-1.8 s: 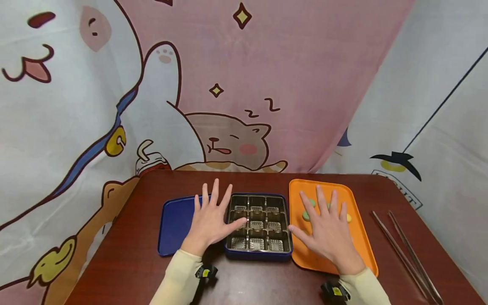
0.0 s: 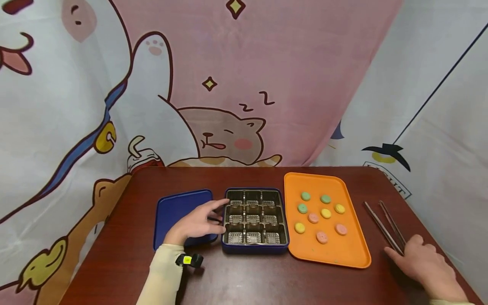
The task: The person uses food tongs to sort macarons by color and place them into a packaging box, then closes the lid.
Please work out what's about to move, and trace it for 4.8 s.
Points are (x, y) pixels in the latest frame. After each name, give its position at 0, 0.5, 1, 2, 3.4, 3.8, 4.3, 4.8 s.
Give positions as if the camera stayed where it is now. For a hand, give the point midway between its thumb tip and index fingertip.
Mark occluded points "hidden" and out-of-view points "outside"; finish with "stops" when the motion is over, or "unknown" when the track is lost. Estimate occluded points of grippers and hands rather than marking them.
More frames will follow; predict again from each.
metal food tongs: (396, 240) (396, 239) (397, 237) (378, 231) (368, 234) (368, 234) (368, 234) (364, 229)
right hand: (408, 257) (412, 263) (417, 258) (396, 244) (384, 249) (383, 248) (383, 251) (380, 243)

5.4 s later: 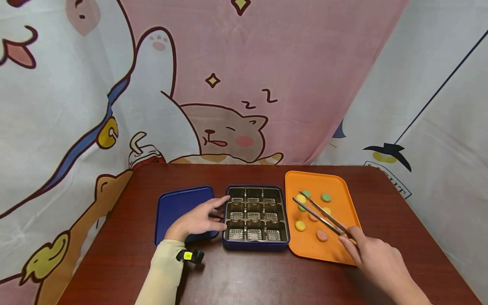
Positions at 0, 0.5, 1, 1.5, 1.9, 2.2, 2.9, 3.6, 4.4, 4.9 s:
metal food tongs: (331, 223) (301, 229) (278, 238) (270, 242) (272, 241) (280, 231) (327, 219) (350, 226) (356, 234) (356, 233)
yellow macaron: (300, 199) (267, 208) (245, 223) (238, 230) (234, 235) stops
right hand: (349, 239) (319, 244) (300, 252) (294, 257) (296, 256) (304, 248) (343, 233) (368, 240) (373, 246) (374, 247)

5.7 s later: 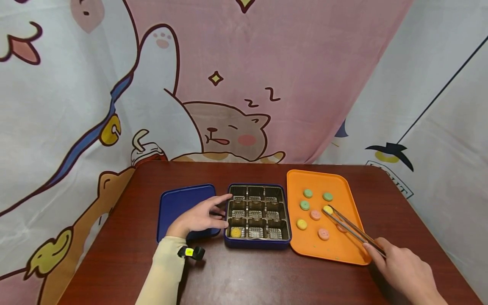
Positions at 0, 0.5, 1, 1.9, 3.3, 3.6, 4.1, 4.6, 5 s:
metal food tongs: (358, 233) (358, 231) (353, 227) (326, 218) (279, 221) (272, 222) (272, 221) (274, 219) (279, 219)
yellow macaron: (328, 209) (328, 207) (321, 202) (294, 196) (248, 205) (242, 207) (237, 213) stops
right hand: (375, 247) (376, 245) (370, 240) (344, 234) (302, 237) (296, 238) (294, 237) (298, 237) (302, 236)

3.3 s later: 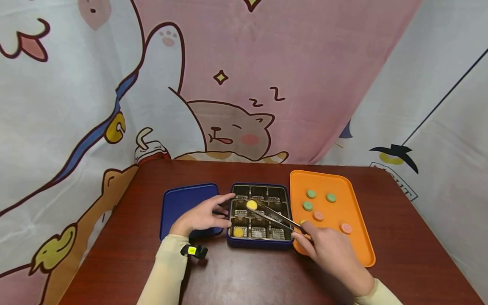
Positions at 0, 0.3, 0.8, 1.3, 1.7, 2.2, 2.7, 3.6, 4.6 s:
metal food tongs: (282, 221) (276, 222) (275, 221) (277, 220) (283, 219) (287, 221) (317, 224) (342, 237) (337, 244)
yellow macaron: (252, 205) (245, 207) (240, 213) stops
right hand: (305, 238) (299, 238) (297, 238) (301, 238) (305, 236) (311, 237) (336, 239) (364, 257) (359, 262)

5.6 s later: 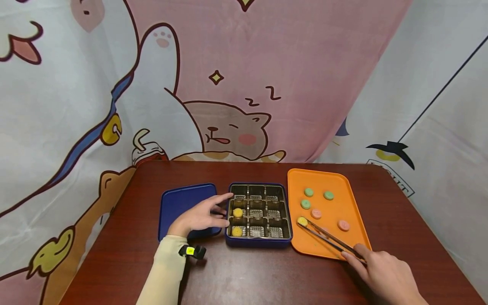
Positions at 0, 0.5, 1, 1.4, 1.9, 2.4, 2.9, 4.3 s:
metal food tongs: (335, 241) (334, 241) (333, 234) (327, 227) (310, 218) (294, 212) (278, 207) (269, 204)
yellow macaron: (302, 222) (302, 221) (301, 213) (295, 206) (279, 199) (264, 195) (249, 192) (238, 198)
right hand: (357, 260) (356, 260) (355, 253) (346, 240) (330, 235) (314, 226) (300, 221) (294, 220)

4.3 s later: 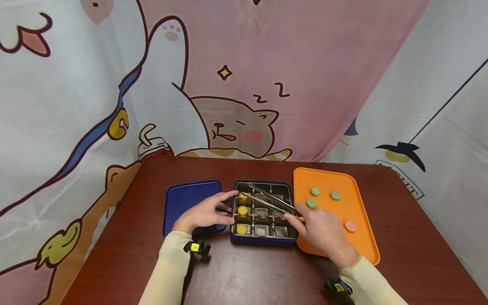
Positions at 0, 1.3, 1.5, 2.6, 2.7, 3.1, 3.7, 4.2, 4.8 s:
metal food tongs: (274, 203) (325, 209) (330, 211) (340, 221) stops
right hand: (300, 220) (346, 227) (350, 229) (360, 237) stops

